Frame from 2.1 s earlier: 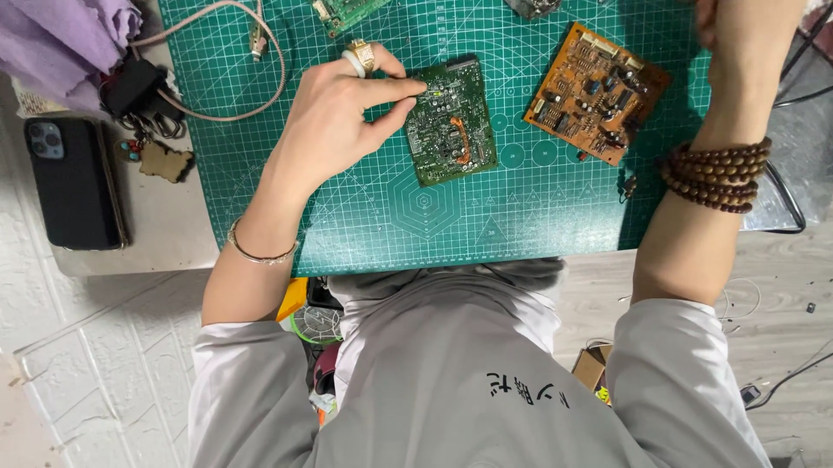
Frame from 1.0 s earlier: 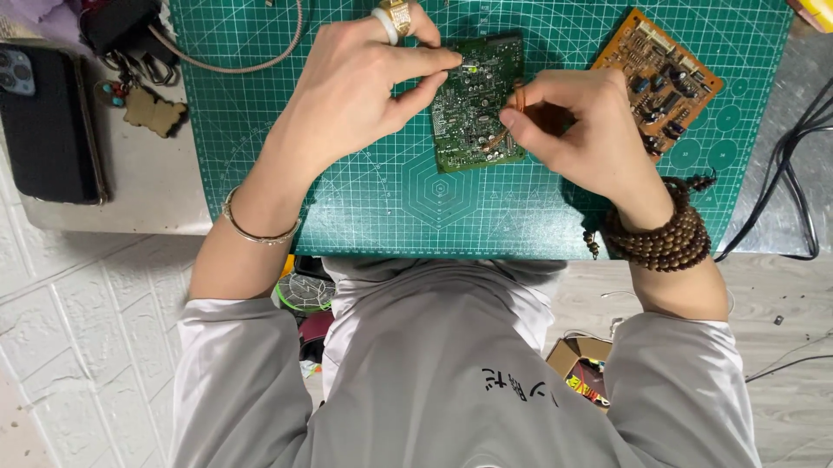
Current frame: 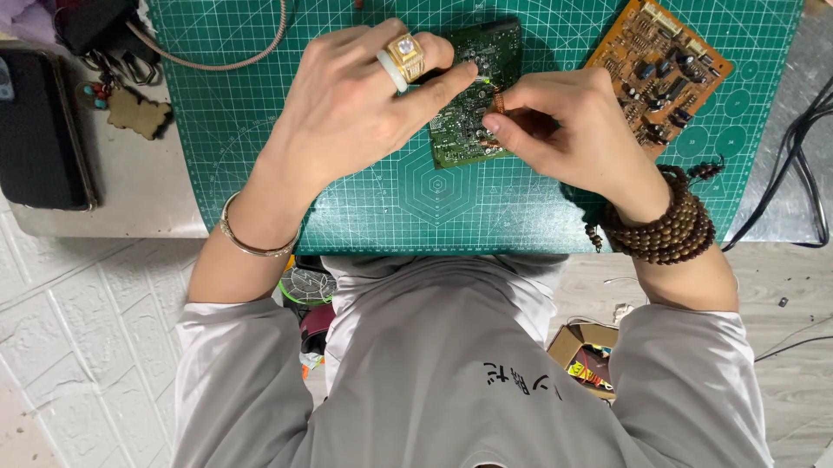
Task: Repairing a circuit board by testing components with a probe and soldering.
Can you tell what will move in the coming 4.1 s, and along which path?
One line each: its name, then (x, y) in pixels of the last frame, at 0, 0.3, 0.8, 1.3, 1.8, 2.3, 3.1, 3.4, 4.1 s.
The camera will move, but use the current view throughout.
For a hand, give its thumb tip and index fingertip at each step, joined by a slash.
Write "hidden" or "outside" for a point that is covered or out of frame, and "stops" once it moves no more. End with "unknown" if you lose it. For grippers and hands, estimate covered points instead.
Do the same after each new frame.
orange-brown braided strand: (497, 107) (497, 106) (495, 103) (497, 105) (498, 105) (493, 115) (498, 125) (504, 111) (537, 106)
black tweezers: hidden hidden (452, 89) (443, 110) (427, 76) (446, 96) (440, 101) (435, 89) (401, 41)
tiny yellow-green bead: (485, 81) (485, 81) hidden hidden hidden hidden (486, 110) hidden hidden
left hand: (443, 69)/(461, 65) (452, 83)/(470, 79) (437, 81)/(454, 58) (437, 118)/(445, 104) (447, 85)/(445, 64) (465, 110)/(467, 96) (473, 115)/(484, 93) (475, 103)/(481, 79) (424, 47)/(426, 37)

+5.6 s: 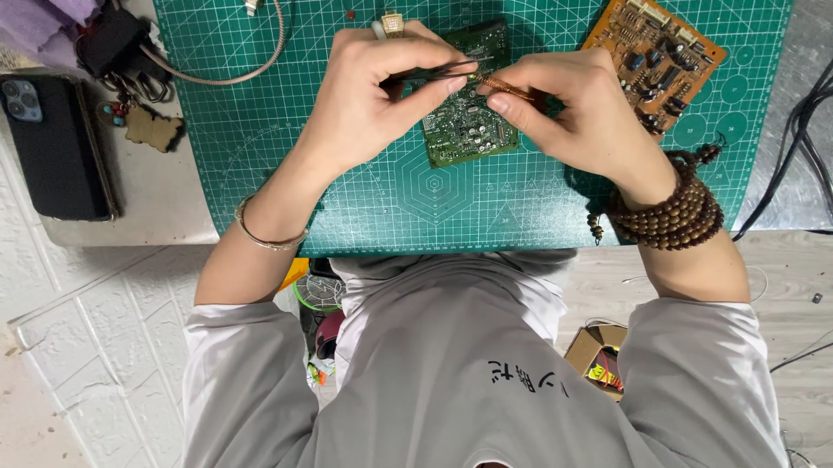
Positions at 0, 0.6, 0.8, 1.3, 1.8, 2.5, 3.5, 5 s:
orange-brown braided strand: (508, 88) (487, 83) (487, 84) (486, 85) (479, 75) (492, 75) (498, 75) (502, 80)
black tweezers: (429, 73) (432, 71) (430, 74) (434, 73) (411, 33) (425, 52) (446, 68) (435, 89)
left hand: (463, 84)/(468, 65) (471, 80)/(468, 64) (471, 83)/(469, 63) (471, 84)/(476, 61) (447, 34)/outside (450, 55)/(460, 31) (478, 80)/(478, 59) (462, 92)/(463, 78)
right hand: (492, 102)/(490, 94) (474, 100)/(481, 95) (470, 100)/(475, 93) (467, 102)/(462, 89) (495, 70)/(461, 62) (518, 75)/(489, 63) (485, 93)/(478, 88) (510, 60)/(500, 66)

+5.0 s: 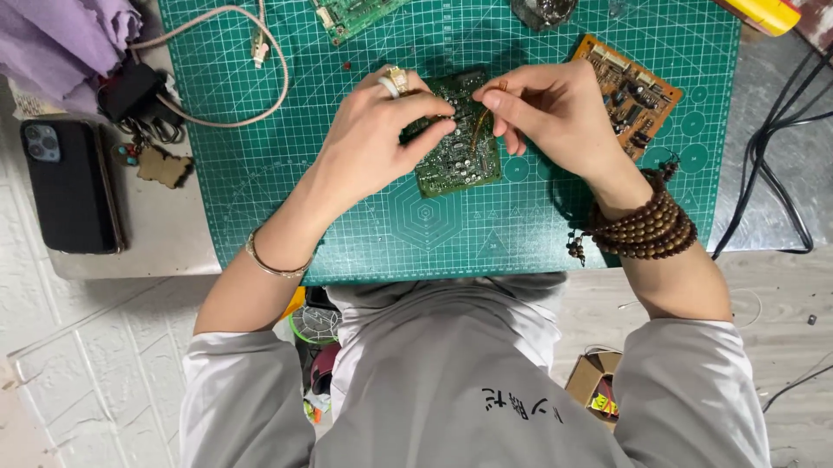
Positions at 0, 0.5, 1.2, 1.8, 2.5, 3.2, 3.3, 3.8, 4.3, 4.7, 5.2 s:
orange-brown braided strand: (483, 114) (491, 104) (484, 94) (504, 101) (527, 51) (547, 73) (551, 33) (498, 85) (491, 91) (486, 92) (487, 98)
black tweezers: (423, 124) (441, 125) (425, 111) (436, 111) hidden hidden hidden (427, 137) stops
left hand: (447, 126)/(448, 114) (472, 129)/(473, 112) (461, 113)/(464, 93) (458, 123)/(466, 88) (475, 128)/(481, 121) (503, 145)/(503, 139) (508, 139)/(507, 129) (482, 61)/(487, 43) (477, 90)/(484, 77) stops
right hand: (489, 97)/(480, 103) (524, 87)/(500, 87) (526, 78)/(514, 70) (525, 96)/(516, 83) (556, 59)/(563, 30) (560, 38)/(559, 24) (552, 39)/(551, 25) (501, 83)/(502, 70) (471, 94)/(483, 85) (471, 99)/(484, 87) (473, 101)/(474, 88)

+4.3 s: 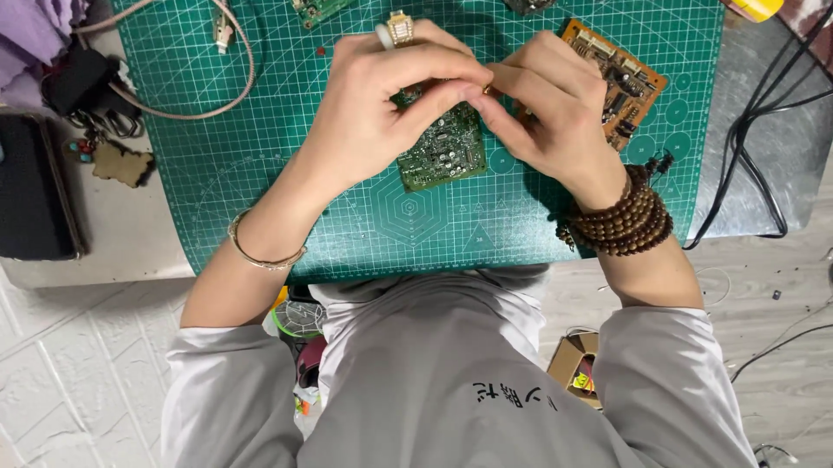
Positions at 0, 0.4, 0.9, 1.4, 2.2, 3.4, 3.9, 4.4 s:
orange-brown braided strand: (488, 88) (482, 89) (484, 96) (477, 87) (459, 62) (495, 68) (491, 89) (487, 115)
left hand: (475, 89)/(483, 76) (475, 84)/(481, 76) (470, 84)/(482, 80) (469, 84)/(470, 52) (455, 81)/(452, 65) (377, 138)/(373, 136) (416, 130)/(414, 117) (466, 125)/(473, 112)
right hand: (466, 90)/(478, 81) (465, 95)/(478, 82) (466, 97)/(468, 83) (495, 67)/(479, 62) (517, 50)/(510, 42) (512, 59)/(510, 46) (515, 84)/(514, 66) (485, 135)/(478, 127)

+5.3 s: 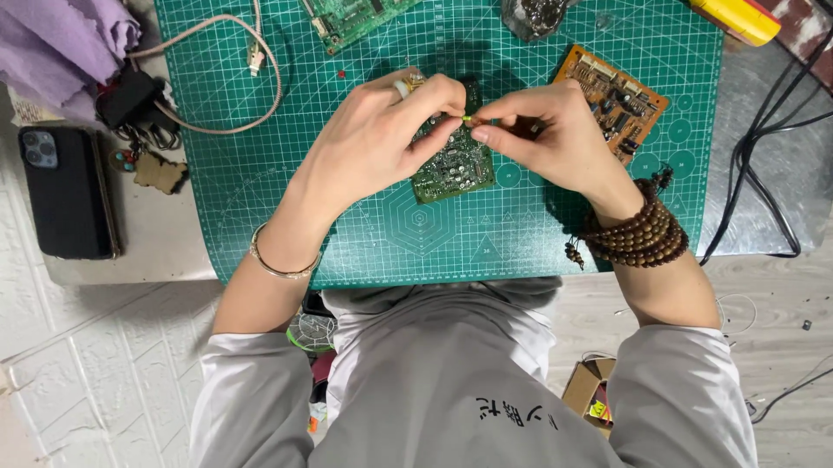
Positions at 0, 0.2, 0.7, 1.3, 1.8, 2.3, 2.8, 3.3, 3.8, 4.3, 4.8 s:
orange-brown braided strand: (479, 121) (477, 121) (477, 118) (483, 137) (481, 139) (481, 143) (496, 110) (512, 73) (498, 71) (488, 82) (481, 97)
left hand: (452, 119)/(450, 102) (448, 121)/(451, 101) (459, 113)/(457, 104) (459, 98)/(473, 75) (463, 103)/(467, 87) (460, 98)/(460, 99) (459, 83)/(463, 74) (490, 130)/(496, 126) (462, 97)/(472, 64) (466, 80)/(457, 61) (466, 90)/(478, 52)
right hand: (474, 135)/(476, 128) (471, 134)/(472, 125) (466, 132)/(467, 129) (475, 104)/(452, 116) (475, 105)/(452, 117) (473, 110)/(448, 123) (511, 65)/(469, 68) (536, 43)/(506, 32) (533, 52)/(511, 41) (511, 74)/(494, 62) (494, 88)/(487, 59)

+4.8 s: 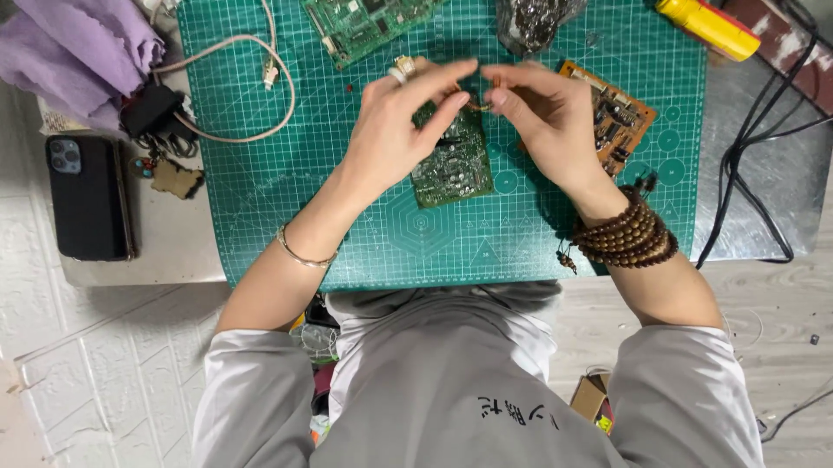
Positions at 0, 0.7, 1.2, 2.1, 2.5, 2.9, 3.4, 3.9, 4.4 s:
left hand: (464, 99)/(475, 64) (462, 103)/(467, 85) (463, 108)/(465, 92) stops
right hand: (491, 98)/(484, 71) (486, 102)/(489, 84) (487, 107)/(488, 94) (484, 110)/(486, 97) (485, 110)/(485, 98) (484, 113)/(484, 95) (483, 111)/(483, 96) stops

